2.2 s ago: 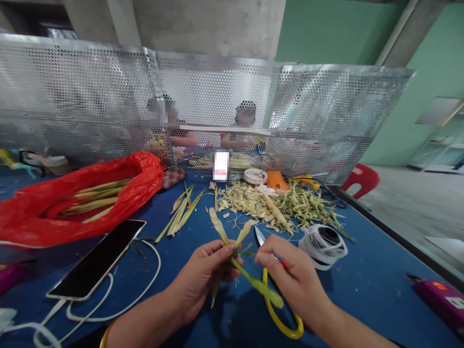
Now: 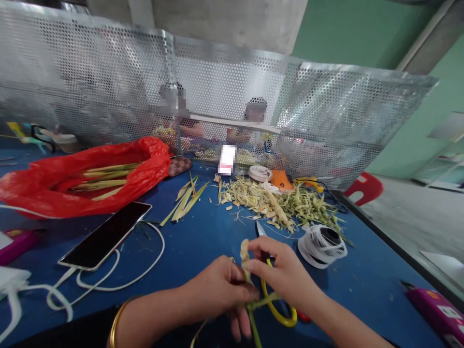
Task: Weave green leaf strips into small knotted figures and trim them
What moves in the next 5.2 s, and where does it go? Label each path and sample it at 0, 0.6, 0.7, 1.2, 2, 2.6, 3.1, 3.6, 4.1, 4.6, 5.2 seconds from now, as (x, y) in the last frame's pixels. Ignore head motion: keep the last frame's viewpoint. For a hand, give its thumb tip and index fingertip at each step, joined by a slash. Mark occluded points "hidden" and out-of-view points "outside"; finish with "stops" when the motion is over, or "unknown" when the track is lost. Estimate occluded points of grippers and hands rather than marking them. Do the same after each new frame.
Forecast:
knotted green leaf figure: (249, 295) (240, 259) (241, 257) (243, 254) (237, 242) (244, 250) (240, 244) (239, 246) (241, 254) (243, 255) (243, 259)
left hand: (266, 291)/(257, 306) (244, 268)/(256, 262) (243, 261)/(256, 254) (251, 256)/(256, 249) (237, 238)/(239, 231) (250, 254)/(245, 254) (243, 244)/(242, 243) (240, 243)/(232, 241) (249, 256)/(241, 253) (248, 255)/(241, 252) (248, 262)/(241, 257)
right hand: (246, 261)/(246, 259) (251, 267)/(242, 267) (251, 270)/(241, 265) (245, 275)/(233, 277) (255, 258)/(240, 251) (253, 249)/(256, 257) (254, 257)/(251, 250) (248, 267)/(242, 258) (247, 251)/(247, 255) (251, 246)/(252, 253) (248, 259)/(252, 263)

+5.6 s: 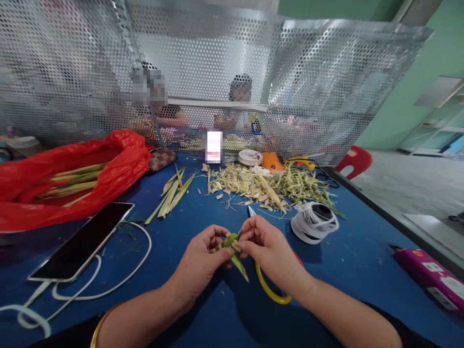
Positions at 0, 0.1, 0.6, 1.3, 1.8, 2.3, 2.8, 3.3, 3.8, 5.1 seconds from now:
knotted green leaf figure: (232, 246) (232, 248) (236, 258) (247, 273) (248, 280) (238, 253) (217, 222) (223, 227) (229, 237) (231, 250)
left hand: (239, 248)/(232, 239) (241, 250)/(234, 242) (242, 262)/(240, 254) (254, 286)/(250, 289) (264, 293)/(249, 307) (248, 254)/(241, 269) (227, 229)/(229, 224) (231, 232)/(233, 230) (235, 237)/(232, 228) (235, 233)/(237, 244)
right hand: (241, 244)/(243, 235) (241, 243)/(244, 234) (241, 241)/(240, 243) (243, 230)/(244, 240) (240, 233)/(242, 243) (237, 229)/(243, 242) (223, 249)/(224, 251) (221, 263)/(221, 279) (223, 267)/(229, 287) (244, 230)/(245, 238)

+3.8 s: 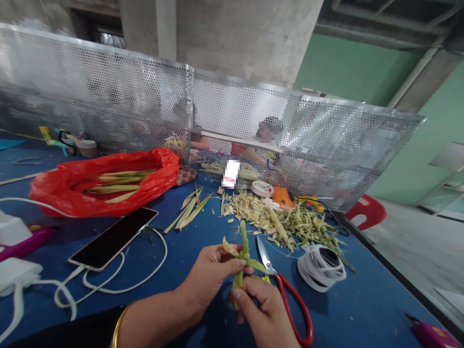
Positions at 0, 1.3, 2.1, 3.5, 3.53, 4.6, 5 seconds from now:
knotted green leaf figure: (243, 259) (244, 272) (249, 283) (252, 276) (250, 275) (241, 248) (241, 253)
left hand: (251, 259)/(246, 252) (250, 255)/(249, 268) (261, 288)/(254, 298) (254, 261)/(260, 281) (253, 258)/(259, 280) (247, 254)/(249, 244) (246, 260)/(246, 250)
right hand: (234, 288)/(235, 312) (258, 255)/(257, 263) (258, 254)/(260, 265) (271, 239)/(265, 241) (269, 239)/(263, 245) (243, 275)/(245, 286) (240, 283)/(243, 307)

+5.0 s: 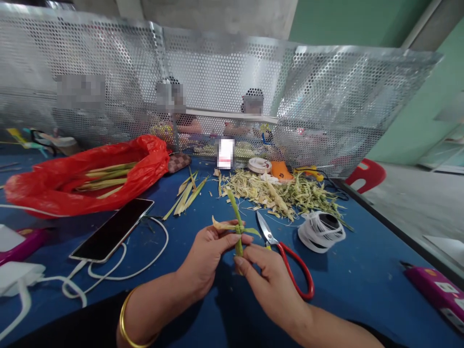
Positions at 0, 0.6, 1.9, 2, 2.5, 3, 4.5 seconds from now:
knotted green leaf figure: (239, 230) (234, 223) (249, 252) (251, 255) (237, 231) (245, 242) (241, 234)
left hand: (243, 235)/(243, 226) (237, 227)/(238, 218) (259, 253)/(253, 256) (260, 257)/(255, 267) (239, 222)/(246, 226) (248, 236)/(244, 236) (240, 232)/(248, 229)
right hand: (239, 257)/(245, 277) (248, 247)/(249, 252) (252, 233)/(257, 244) (253, 233)/(257, 242) (254, 229)/(250, 233) (247, 238)/(247, 240) (246, 241)/(245, 243)

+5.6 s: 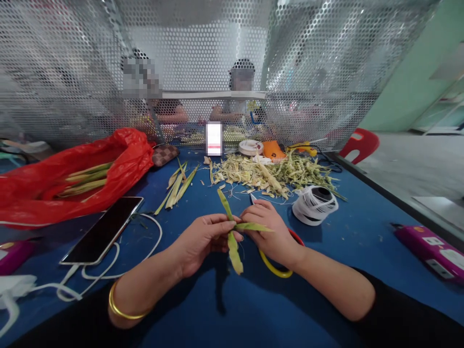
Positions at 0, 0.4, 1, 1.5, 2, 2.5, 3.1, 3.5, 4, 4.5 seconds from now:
knotted green leaf figure: (233, 228) (236, 240) (240, 253) (240, 254) (225, 215) (221, 212) (220, 209) (221, 212) (236, 215) (236, 215)
left hand: (236, 222)/(240, 224) (245, 230)/(244, 240) (250, 245)/(251, 259) (251, 242)/(251, 253) (232, 214)/(235, 211) (226, 210)/(228, 208) (227, 209)/(227, 202) (226, 206)/(231, 208) (234, 215)/(236, 214) (222, 202)/(219, 211)
right hand: (245, 222)/(239, 231) (243, 217)/(239, 221) (241, 221)/(246, 228) (248, 215)/(247, 223) (236, 239)/(247, 253) (234, 239)/(239, 250) (235, 234)/(236, 242) (249, 216)/(246, 219) (250, 214)/(249, 220) (251, 213)/(251, 222)

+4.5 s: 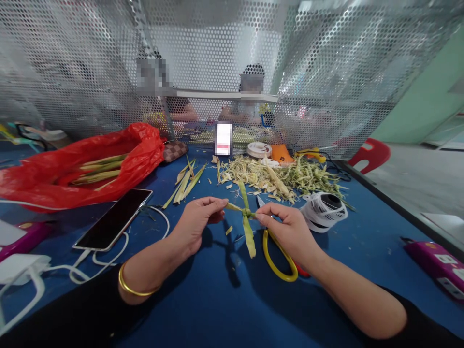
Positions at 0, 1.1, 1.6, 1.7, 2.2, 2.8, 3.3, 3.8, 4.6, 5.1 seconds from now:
knotted green leaf figure: (246, 214) (236, 226) (242, 225) (245, 226) (241, 211) (245, 232) stops
thin yellow-green leaf strip: hidden hidden hidden hidden hidden (191, 169) (213, 165) (235, 188) (230, 159) (179, 153)
left hand: (231, 201)/(227, 209) (248, 225)/(242, 226) (247, 218)/(249, 226) (250, 224)/(251, 231) (238, 219)/(245, 202) (196, 179)/(192, 180) (204, 162)/(207, 169) (229, 182)/(231, 193) (184, 148)/(187, 157) (167, 153)/(169, 157)
right hand: (259, 214)/(259, 223) (252, 227)/(257, 238) (253, 215)/(255, 222) (253, 216)/(255, 220) (256, 214)/(258, 200) (260, 215)/(256, 201) (267, 204)/(260, 190) (240, 186)/(245, 201) (279, 168)/(282, 179) (280, 177)/(278, 184)

